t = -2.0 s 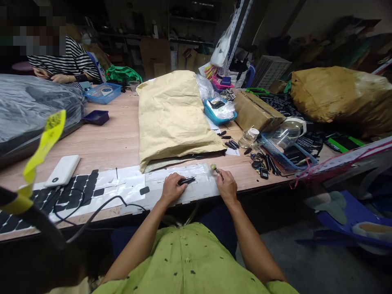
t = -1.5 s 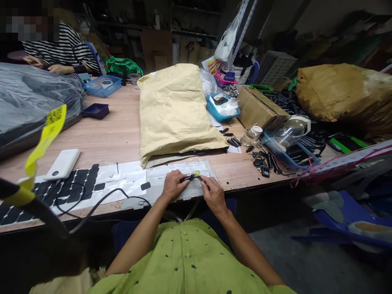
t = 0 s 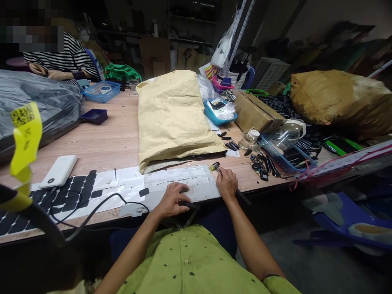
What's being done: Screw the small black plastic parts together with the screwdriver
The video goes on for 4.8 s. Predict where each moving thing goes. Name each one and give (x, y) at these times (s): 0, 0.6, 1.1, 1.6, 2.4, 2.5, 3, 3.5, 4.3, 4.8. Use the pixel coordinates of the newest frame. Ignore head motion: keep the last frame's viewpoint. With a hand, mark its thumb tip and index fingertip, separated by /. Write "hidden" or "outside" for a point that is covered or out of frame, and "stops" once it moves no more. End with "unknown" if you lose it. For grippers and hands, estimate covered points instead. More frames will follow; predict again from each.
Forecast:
small mallet with yellow tip: (224, 178) (224, 178) (224, 177) (224, 177) (222, 177) (223, 176) (224, 176) (223, 178) (223, 178) (210, 182)
large pale yellow sack: (173, 118) (173, 118) (173, 119) (173, 118) (173, 117) (174, 113) (176, 111) (175, 118) stops
small black plastic part: hidden hidden hidden hidden hidden hidden hidden (206, 162) (189, 178) (189, 184)
left hand: (187, 209)/(190, 204) (181, 212)/(188, 208) (171, 148)/(170, 154) (171, 144)/(171, 150) (165, 139)/(165, 143) (161, 123)/(164, 129) (142, 96)/(151, 102) (207, 164)/(207, 161) (185, 182)/(186, 179) (186, 187)/(188, 184)
right hand: (220, 173)/(217, 168) (220, 175)/(217, 169) (220, 175)/(217, 169) (220, 174)/(217, 168) (219, 174)/(216, 168) (220, 173)/(217, 168) (221, 175)/(218, 169) (219, 176)/(217, 170) (219, 175)/(216, 170) (209, 182)/(204, 177)

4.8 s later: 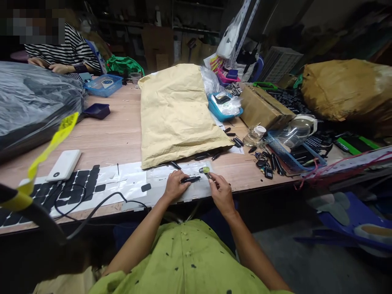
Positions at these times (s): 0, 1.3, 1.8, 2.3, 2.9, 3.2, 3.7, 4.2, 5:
small black plastic part: (191, 180) (192, 179) (192, 178) (192, 177) (191, 178) (190, 175) (185, 171) (187, 174) (192, 175)
left hand: (188, 182)/(190, 179) (189, 183)/(191, 178) (188, 180)/(190, 178) (187, 180)/(190, 179) (189, 181)/(190, 176) (188, 176)/(189, 178) (185, 169)/(188, 172) (187, 175)/(187, 175) (188, 176)/(191, 175)

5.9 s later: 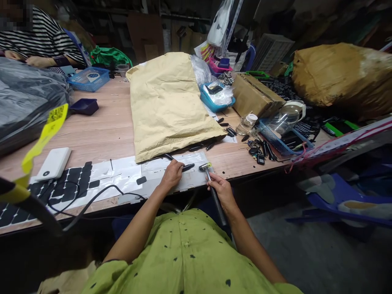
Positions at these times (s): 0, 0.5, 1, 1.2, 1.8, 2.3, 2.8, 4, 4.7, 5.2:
small black plastic part: (187, 167) (190, 163) (181, 169) (182, 170) (184, 171) (183, 173) (184, 172) (182, 171) stops
left hand: (181, 166)/(185, 167) (192, 165)/(191, 165) (180, 171)/(180, 167) (182, 171)/(182, 169) (183, 171)/(184, 169) (183, 173)/(184, 170) (182, 171)/(184, 169) stops
right hand: (206, 181)/(204, 174) (206, 181)/(204, 173) (204, 184)/(205, 182) (204, 185)/(208, 186) (204, 186)/(204, 188) stops

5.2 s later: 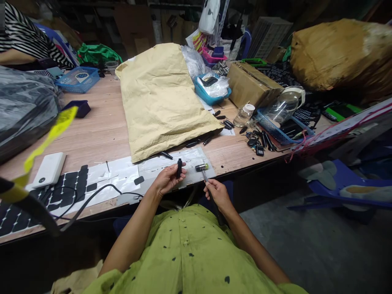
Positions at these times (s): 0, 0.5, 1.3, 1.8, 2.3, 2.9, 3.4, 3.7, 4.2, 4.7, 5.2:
small mallet with yellow tip: (206, 181) (206, 181) (205, 178) (202, 177) (202, 175) (199, 175) (200, 175) (203, 176) stops
right hand: (203, 181)/(203, 184) (203, 182)/(203, 184) (203, 181)/(201, 180) (202, 181)/(197, 173) (203, 180)/(196, 170) (201, 181)/(192, 170) (202, 180)/(194, 169) (204, 180)/(198, 170) stops

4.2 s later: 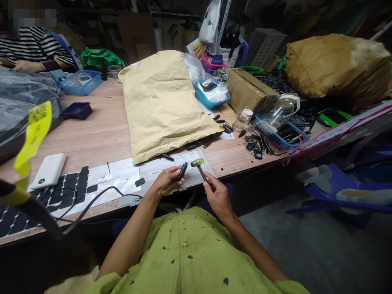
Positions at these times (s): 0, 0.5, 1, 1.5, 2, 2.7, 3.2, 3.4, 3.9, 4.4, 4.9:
small black plastic part: (167, 157) (167, 157) (167, 157) (167, 157) (167, 157) (167, 157) (167, 157) (167, 157) (167, 157) (168, 158) (176, 165)
left hand: (184, 171)/(184, 168) (183, 172)/(185, 169) (182, 171)/(186, 169) (180, 173)/(185, 169) (188, 177)/(185, 168) (187, 178)/(184, 169) (185, 173)/(185, 174) (186, 179)/(186, 180) (182, 201)/(180, 205) (173, 159)/(171, 156) (175, 169)/(174, 161)

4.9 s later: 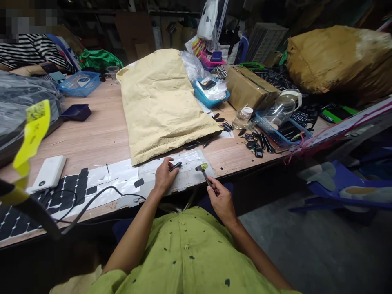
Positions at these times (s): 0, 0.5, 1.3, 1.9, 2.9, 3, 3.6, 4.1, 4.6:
small mallet with yellow tip: (208, 181) (204, 179) (200, 176) (202, 173) (213, 170) (212, 169) (210, 170) (210, 168) (202, 175)
small black plastic part: hidden hidden hidden hidden (192, 147) (192, 147) (191, 150) (182, 169) (184, 169)
left hand: (175, 169)/(174, 161) (181, 172)/(182, 169) (183, 170)/(184, 168) (183, 171)/(184, 168) (186, 200)/(186, 195) (187, 180)/(188, 176) (188, 154)/(188, 152) (180, 171)/(180, 169) (184, 172)/(184, 168)
right hand: (208, 186)/(204, 178) (204, 184)/(200, 175) (200, 180)/(193, 170) (202, 175)/(198, 168) (211, 166)/(209, 163) (210, 166)/(209, 163) (209, 166)/(207, 162) (209, 167)/(207, 160) (202, 179)/(198, 171)

